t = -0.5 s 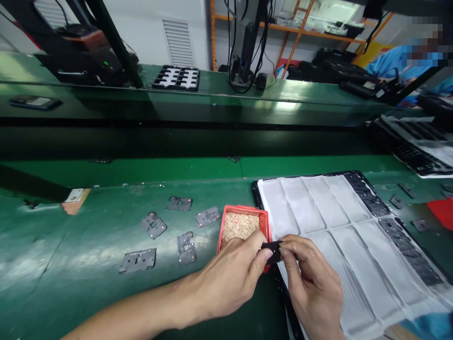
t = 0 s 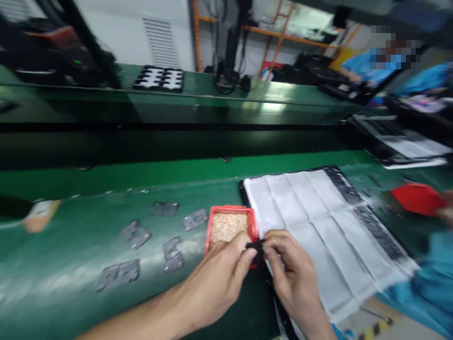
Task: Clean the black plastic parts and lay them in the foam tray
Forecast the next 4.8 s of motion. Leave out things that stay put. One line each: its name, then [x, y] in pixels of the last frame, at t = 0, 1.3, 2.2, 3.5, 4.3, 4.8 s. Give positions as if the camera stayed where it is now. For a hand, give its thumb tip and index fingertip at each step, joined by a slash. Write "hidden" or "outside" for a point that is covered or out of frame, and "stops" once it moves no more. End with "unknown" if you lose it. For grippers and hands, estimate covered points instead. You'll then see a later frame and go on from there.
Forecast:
black plastic part: [256, 249] [248, 243] [251, 245] [249, 250] [252, 256] [251, 258]
left hand: [248, 251]/[247, 262] [241, 245]/[234, 257] [246, 247]/[239, 260] [251, 258]/[240, 274] [241, 246]/[235, 263] [240, 247]/[235, 261]
right hand: [266, 247]/[261, 253] [264, 243]/[259, 243] [266, 248]/[260, 245] [264, 249]/[250, 251] [258, 266]/[249, 258] [258, 269]/[250, 258]

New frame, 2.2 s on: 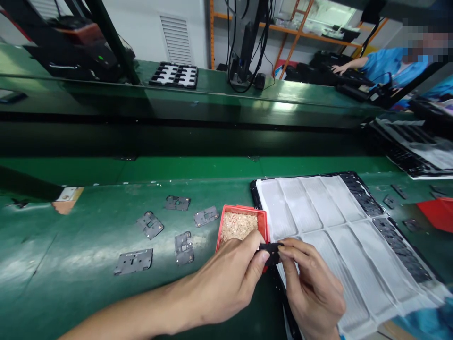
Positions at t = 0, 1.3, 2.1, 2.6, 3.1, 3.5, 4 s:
black plastic part: [270, 251] [270, 257] [272, 263] [271, 265] [268, 269] [267, 274] [267, 276]
left hand: [265, 253]/[258, 265] [271, 265]/[259, 280] [261, 251]/[254, 268] [259, 251]/[254, 266] [257, 253]/[253, 270] [258, 255]/[249, 274] [257, 258]/[250, 277]
right hand: [285, 256]/[280, 252] [285, 257]/[272, 258] [277, 275]/[269, 265] [278, 278]/[270, 265] [275, 278]/[266, 268] [276, 282]/[264, 274] [276, 285]/[262, 276]

